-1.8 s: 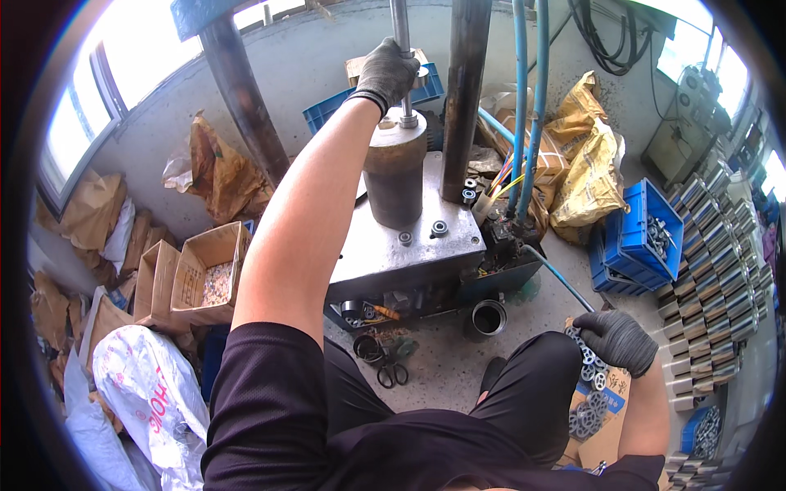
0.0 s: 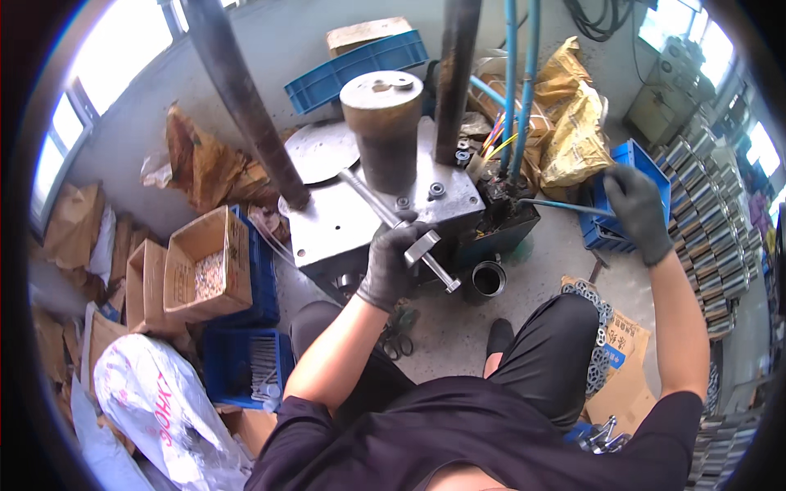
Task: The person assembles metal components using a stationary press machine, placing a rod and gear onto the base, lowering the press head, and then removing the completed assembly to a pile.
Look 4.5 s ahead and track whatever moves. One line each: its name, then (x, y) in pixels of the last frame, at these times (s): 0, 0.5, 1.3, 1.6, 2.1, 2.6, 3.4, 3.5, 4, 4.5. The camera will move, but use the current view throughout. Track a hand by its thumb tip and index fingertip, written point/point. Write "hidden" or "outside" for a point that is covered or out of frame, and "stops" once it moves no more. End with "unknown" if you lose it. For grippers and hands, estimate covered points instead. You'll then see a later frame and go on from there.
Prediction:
steel shaft assembly with gear and bearing: (419, 247) (404, 243) (443, 304) (473, 303) (663, 371) (644, 485) outside outside hidden hidden
blue press lever with ball knob: (572, 207) (580, 224) stops
left hand: (407, 230)/(414, 216) (387, 213)/(404, 217) (437, 264)/(450, 282) (472, 279)/(473, 278) (486, 284)/(487, 280) (491, 297)/(492, 291) (488, 301)/(494, 294) (489, 308)/(497, 300) (476, 302)/(474, 293) (469, 285)/(465, 281)
right hand: (610, 179)/(610, 174) (587, 255)/(589, 242) (466, 280)/(448, 287) (495, 280)/(474, 290) (682, 370)/(670, 360) (657, 478)/(650, 480) outside outside (602, 311)/(601, 301) (376, 245)/(357, 253)

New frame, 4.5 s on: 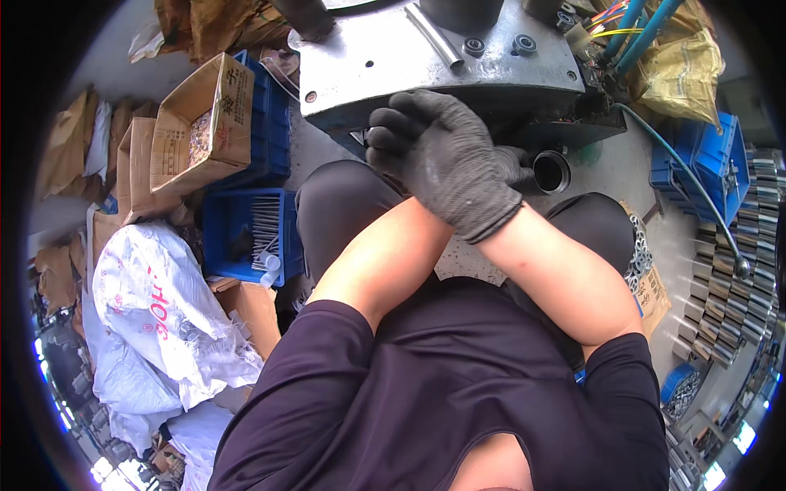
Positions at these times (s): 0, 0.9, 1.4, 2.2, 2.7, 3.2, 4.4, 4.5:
stepped steel shaft: hidden hidden hidden hidden (311, 331) (311, 331) (321, 314) (305, 321)
left hand: (529, 173)/(523, 166) (560, 177)/(547, 170) (553, 171)/(548, 156) (279, 100)/(291, 91) (394, 330)/(396, 331) (372, 268)/(373, 268) (330, 308)/(331, 307) (317, 320)/(319, 321)
right hand: (426, 93)/(393, 100) (434, 57)/(402, 66) (526, 60)/(511, 52) (615, 157)/(614, 147) (612, 164)/(605, 158) (618, 149)/(613, 141) (643, 166)/(637, 161) (623, 161)/(617, 156)

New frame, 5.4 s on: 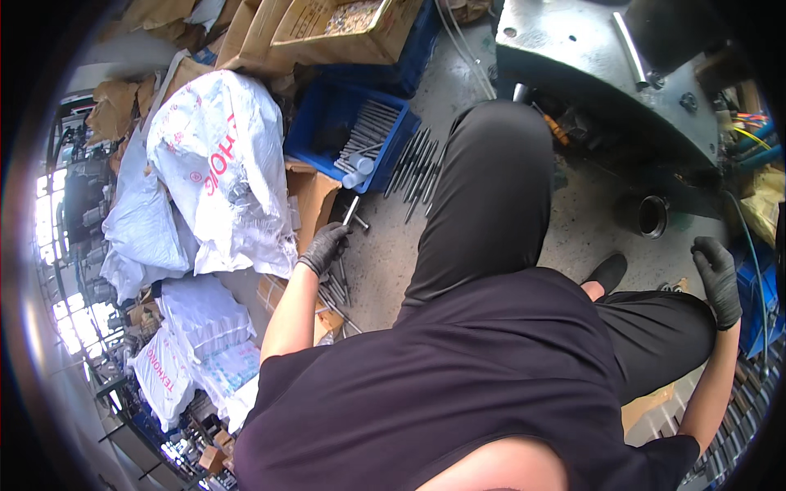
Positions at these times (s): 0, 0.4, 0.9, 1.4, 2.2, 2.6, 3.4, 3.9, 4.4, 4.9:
stepped steel shaft: (345, 223) (462, 11) hidden hidden (746, 162) (752, 166) (716, 334) (607, 394) (610, 392) (627, 390)
small ball bearing: (688, 103) (688, 103) hidden hidden (728, 147) (699, 149) hidden hidden hidden hidden
left hand: (347, 232)/(351, 234) (457, 22)/(449, 3) (689, 157)/(699, 120) (685, 149)/(690, 132) (660, 163)/(675, 143) (670, 166)/(676, 146) (620, 49)/(613, 46) (565, 1)/outside outside (557, 2)/outside
right hand: (697, 255)/(697, 242) (727, 184)/(728, 163) (685, 128)/(690, 117) (673, 143)/(680, 128) (727, 160)/(729, 146) (717, 160)/(709, 147) (703, 309)/(692, 310) (607, 398)/(602, 389) (608, 395)/(605, 387) (625, 377)/(619, 375)

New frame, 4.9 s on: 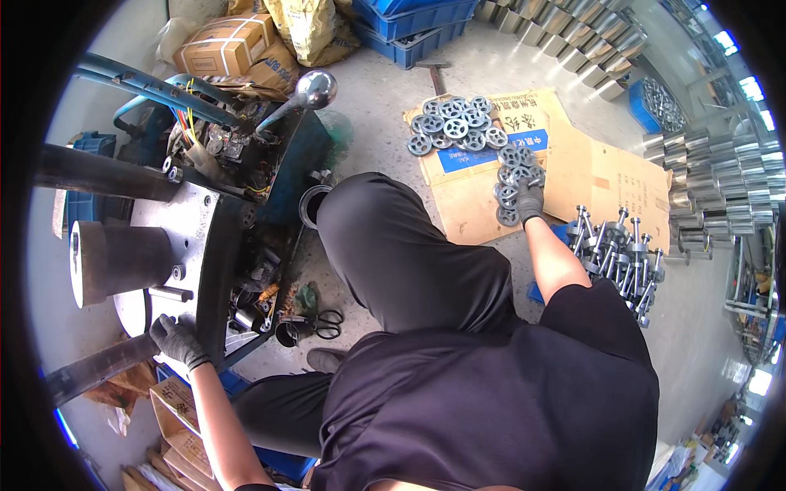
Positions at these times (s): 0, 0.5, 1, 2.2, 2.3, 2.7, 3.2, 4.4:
stepped steel shaft: (531, 183) (498, 210) hidden (498, 186) (509, 186) (526, 204) hidden (471, 104)
left hand: (160, 313)/(161, 315) (162, 317)/(160, 319) (164, 314)/(162, 316) (163, 316)/(160, 319) (163, 317)/(160, 320) (163, 315)/(159, 319) (164, 314)/(161, 318) (205, 314)/(202, 298)
right hand: (523, 176)/(524, 179) (496, 196)/(491, 216) (509, 209)/(504, 185) (470, 208)/(480, 181) (471, 202)/(483, 176) (472, 198)/(490, 177) (479, 194)/(505, 183) (411, 146)/(416, 123)

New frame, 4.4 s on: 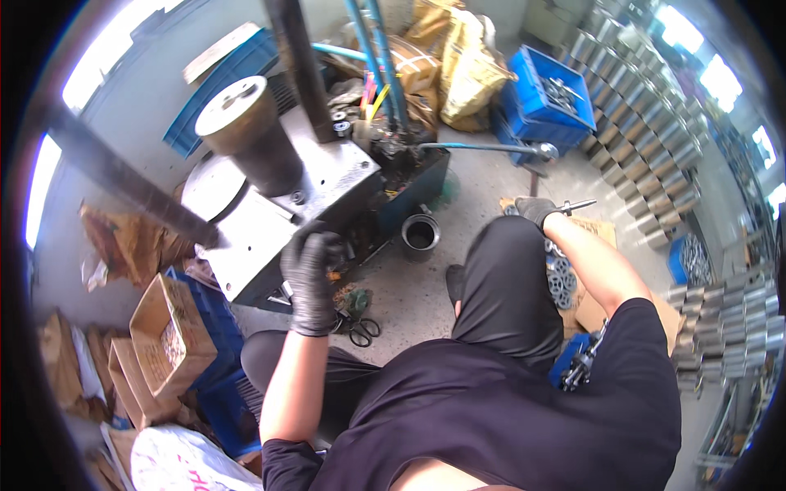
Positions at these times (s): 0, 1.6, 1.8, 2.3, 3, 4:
blue press lever with ball knob: (484, 146) (484, 146) (484, 146) (484, 146) (484, 146) (466, 147)
steel sleeve tube: (278, 206) (269, 209) (267, 207) (190, 210) (173, 32) (202, 28)
stepped steel shaft: (562, 209) (308, 235) (317, 244) (264, 226) (205, 73) (217, 72)
small ball bearing: (567, 207) (297, 228) (303, 234) (249, 223) (195, 61) (212, 65)
spoked metal gear: hidden (351, 262) (360, 269) (301, 232) (223, 92) hidden
left hand: (324, 238)/(324, 226) (328, 237)/(350, 239) (347, 246)/(351, 249) (290, 218)/(294, 213) (230, 73)/(224, 80) (230, 63)/(207, 62)
right hand: (511, 221)/(518, 207) (402, 228)/(388, 223) (403, 244)/(395, 239) (394, 266)/(403, 259) (388, 268)/(385, 256) (505, 164)/(496, 142)

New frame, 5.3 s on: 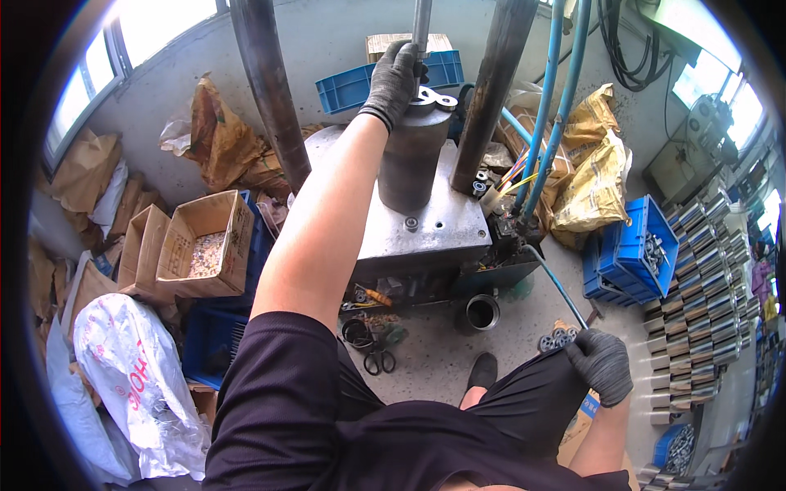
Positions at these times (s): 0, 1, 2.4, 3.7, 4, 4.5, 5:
blue press lever with ball knob: (562, 292) (562, 290) (582, 256) (565, 293) (568, 290) stops
steel sleeve tube: (421, 25) (426, 17) (422, 21) (419, 38) (418, 41) stops
left hand: (412, 43)/(421, 46) (434, 66)/(419, 49) (433, 70)/(419, 60) (406, 67)/(422, 60) (411, 66)/(425, 61) stops
right hand: (569, 348)/(580, 345) (572, 346)/(581, 347) (624, 247)/(620, 235) (573, 349)/(578, 346) (581, 341)/(582, 334) (588, 340)/(584, 329) (590, 334)/(586, 324)

